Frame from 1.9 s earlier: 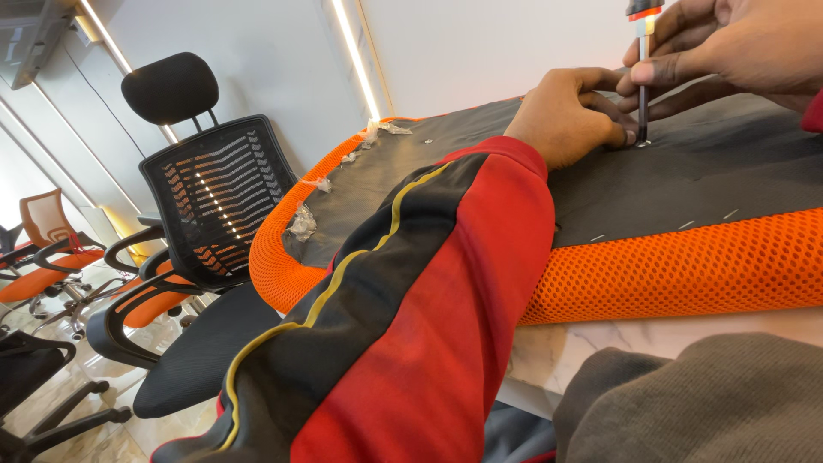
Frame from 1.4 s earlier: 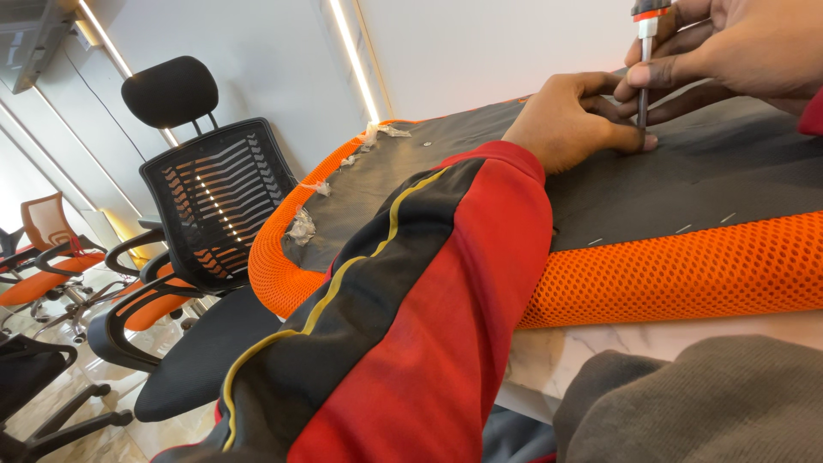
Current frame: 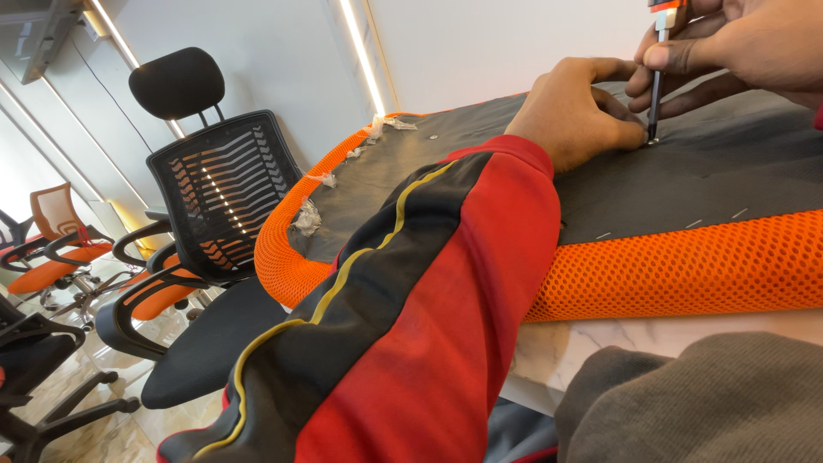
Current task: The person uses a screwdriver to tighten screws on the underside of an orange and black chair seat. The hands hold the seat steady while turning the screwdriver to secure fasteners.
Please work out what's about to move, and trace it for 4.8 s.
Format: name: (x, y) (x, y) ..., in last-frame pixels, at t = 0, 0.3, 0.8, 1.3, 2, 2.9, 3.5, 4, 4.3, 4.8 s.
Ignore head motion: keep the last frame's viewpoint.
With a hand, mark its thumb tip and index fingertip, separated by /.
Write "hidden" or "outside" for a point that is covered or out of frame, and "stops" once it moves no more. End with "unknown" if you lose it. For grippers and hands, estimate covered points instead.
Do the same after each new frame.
red and black screwdriver: (664, 28) (659, 24) (659, 15) (661, 15) (663, 13) stops
left hand: (641, 135)/(636, 73) (639, 135)/(631, 79) (644, 135)/(641, 85) (644, 139)/(643, 78) (646, 137)/(639, 79) (660, 137)/(640, 85) (657, 135)/(644, 82) stops
right hand: (649, 44)/(646, 56) (644, 54)/(644, 62) (648, 80)/(643, 85) (645, 86)/(647, 86) (647, 81)/(658, 79) (647, 88)/(660, 87) (646, 85)/(663, 84) (642, 83)/(669, 81) (642, 87)/(668, 88) (644, 95)/(692, 76)

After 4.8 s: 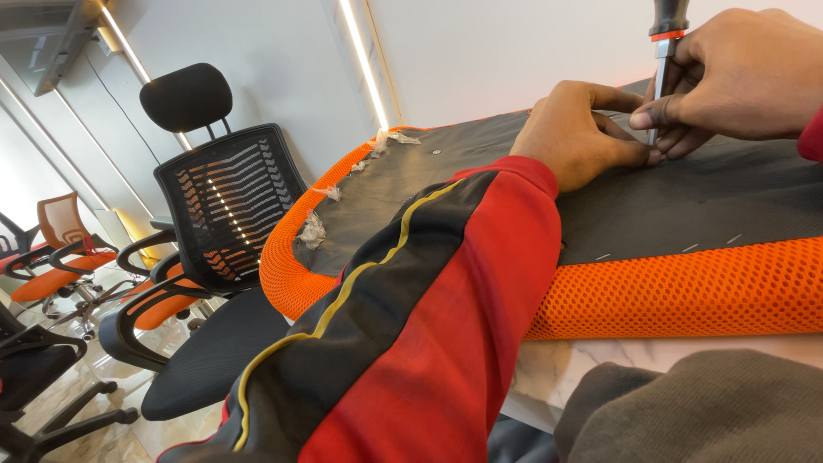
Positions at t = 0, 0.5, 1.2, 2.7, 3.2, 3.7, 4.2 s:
left hand: (652, 161)/(642, 109) (650, 158)/(644, 106) (650, 156)/(642, 104) (660, 160)/(642, 112) (658, 159)/(644, 114) (653, 162)/(630, 94) (660, 157)/(636, 94)
right hand: (644, 120)/(690, 103) (632, 116)/(664, 115) (630, 120)/(679, 118) (639, 111)/(641, 113) (637, 114)/(658, 114) (637, 123)/(676, 122) (644, 86)/(645, 83)

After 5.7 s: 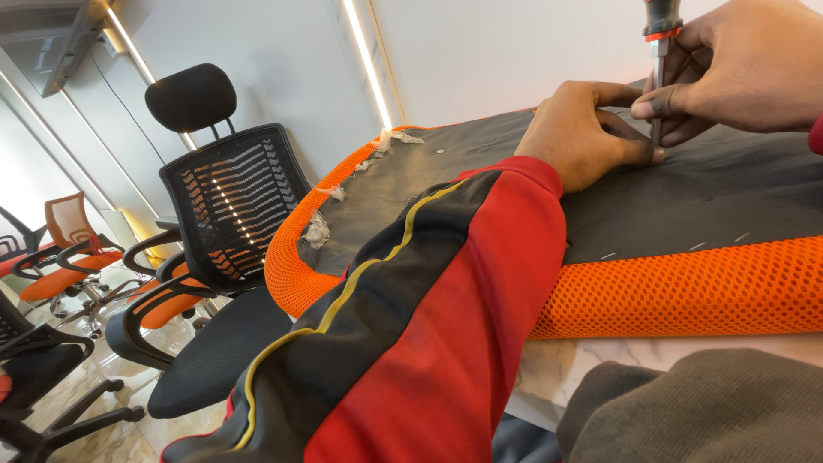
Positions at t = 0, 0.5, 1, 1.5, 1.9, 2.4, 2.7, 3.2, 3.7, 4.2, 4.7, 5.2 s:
red and black screwdriver: (660, 41) (667, 37) (670, 37) (664, 40) (671, 42) (688, 38) (693, 34) (676, 35) (665, 37) (550, 94) (552, 95) (527, 95)
orange and black chair seat: (602, 216) (602, 216) (602, 216) (602, 216) (602, 216) (602, 216) (602, 216) (602, 216) (602, 216) (602, 216) (602, 216) (597, 195)
left hand: (657, 158)/(650, 102) (657, 157)/(652, 101) (656, 153)/(643, 95) (655, 154)/(645, 102) (655, 159)/(647, 102) (567, 156)/(596, 129) (469, 187)/(468, 159) (429, 198)/(433, 192) (452, 210)/(454, 194) (560, 244)/(549, 235) (575, 245)/(554, 239) (552, 237)/(540, 223)
right hand: (640, 102)/(660, 101) (637, 99)/(667, 97) (644, 83)/(649, 80) (647, 90)/(657, 84) (647, 96)/(666, 92) (661, 93)/(669, 101) (673, 98)/(673, 109) (664, 101)/(666, 113) (656, 106)/(664, 107) (544, 173)/(550, 172) (547, 182)/(555, 173) (530, 180)/(526, 170)

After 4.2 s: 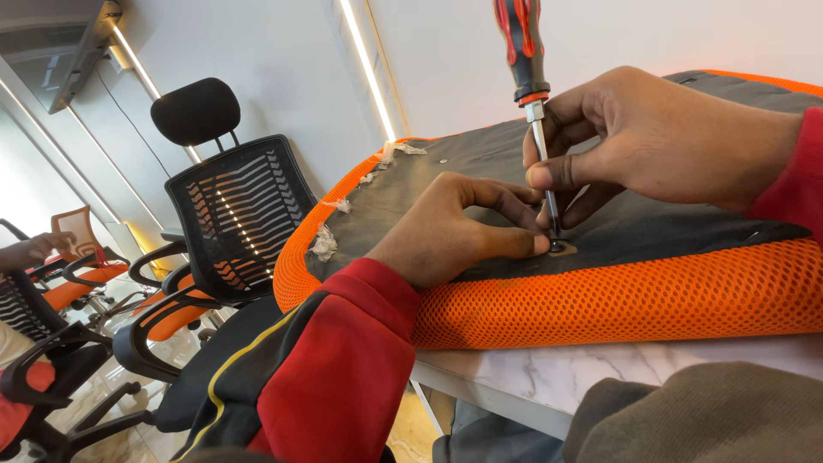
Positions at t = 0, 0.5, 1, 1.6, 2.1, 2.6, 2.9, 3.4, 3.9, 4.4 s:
red and black screwdriver: (531, 96) (534, 98) (508, 99) (516, 91) (516, 92) (508, 92) (493, 96) stops
orange and black chair seat: (604, 213) (604, 213) (589, 194) (592, 190) stops
small black screw: (557, 247) hidden hidden (538, 230) (528, 234) stops
left hand: (544, 247)/(535, 237) (557, 248)/(539, 241) (537, 239)/(526, 226) (530, 236)/(534, 198) (494, 204)/(511, 173) (501, 198)/(508, 186) (495, 197)/(498, 203) (504, 194)/(510, 190) (506, 194)/(508, 190) (500, 200)/(498, 199)
right hand: (528, 175)/(535, 174) (532, 184)/(540, 175) (514, 184)/(511, 173) (506, 180)/(520, 171) (504, 178)/(514, 175) (510, 175)/(504, 164) (519, 177)/(481, 159) (505, 157)/(487, 144) (503, 158)/(487, 150) (500, 148)/(477, 139)

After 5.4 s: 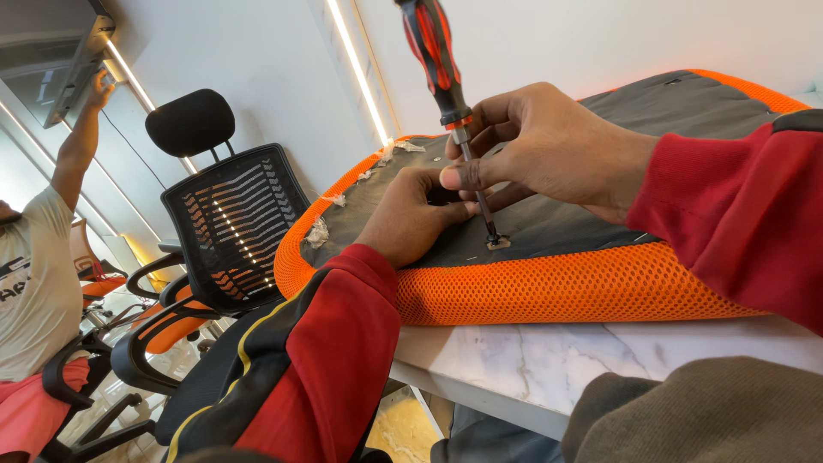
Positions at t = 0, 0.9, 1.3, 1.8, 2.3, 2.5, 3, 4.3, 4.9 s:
red and black screwdriver: (454, 111) (464, 112) (465, 111) (465, 113) (513, 96) (518, 97) (636, 37) outside outside
orange and black chair seat: (547, 198) (547, 198) (547, 198) (547, 198) (547, 198) (547, 198) (618, 212) (727, 38) (741, 40)
small black screw: (494, 239) (497, 244) (497, 243) (496, 246) (518, 244) (534, 251) (668, 233) (762, 171) (734, 163)
left hand: (473, 208)/(478, 203) (470, 209)/(478, 203) (473, 211)/(475, 207) (478, 211)/(480, 206) (492, 224)/(497, 234) (502, 229)/(512, 244) (635, 197)/(635, 168) (426, 43)/(416, 63) (546, 90)/(519, 8)
right hand: (451, 179)/(457, 161) (462, 174)/(462, 164) (468, 168)/(459, 154) (468, 170)/(462, 165) (505, 168)/(503, 171) (517, 173)/(524, 177) (644, 148)/(642, 138) outside/(819, 58) (786, 82)/(775, 73)

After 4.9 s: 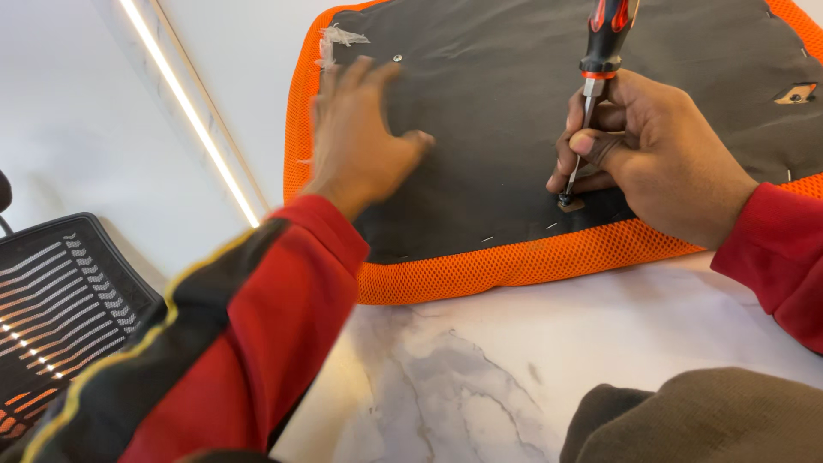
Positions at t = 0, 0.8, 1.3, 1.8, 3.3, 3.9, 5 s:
red and black screwdriver: (598, 71) (582, 108) (562, 114) (582, 104) (598, 96) (566, 107) (590, 90)
left hand: (422, 142)/(390, 73) (590, 202)/(562, 181) (584, 213)/(561, 195) (588, 208)/(563, 196) (572, 211)/(553, 204) stops
right hand: (584, 140)/(577, 134) (581, 158)/(566, 153) (573, 168)/(558, 159) (571, 159)/(561, 153) (573, 157)/(575, 136) (558, 169)/(561, 154) (565, 146)/(566, 135)

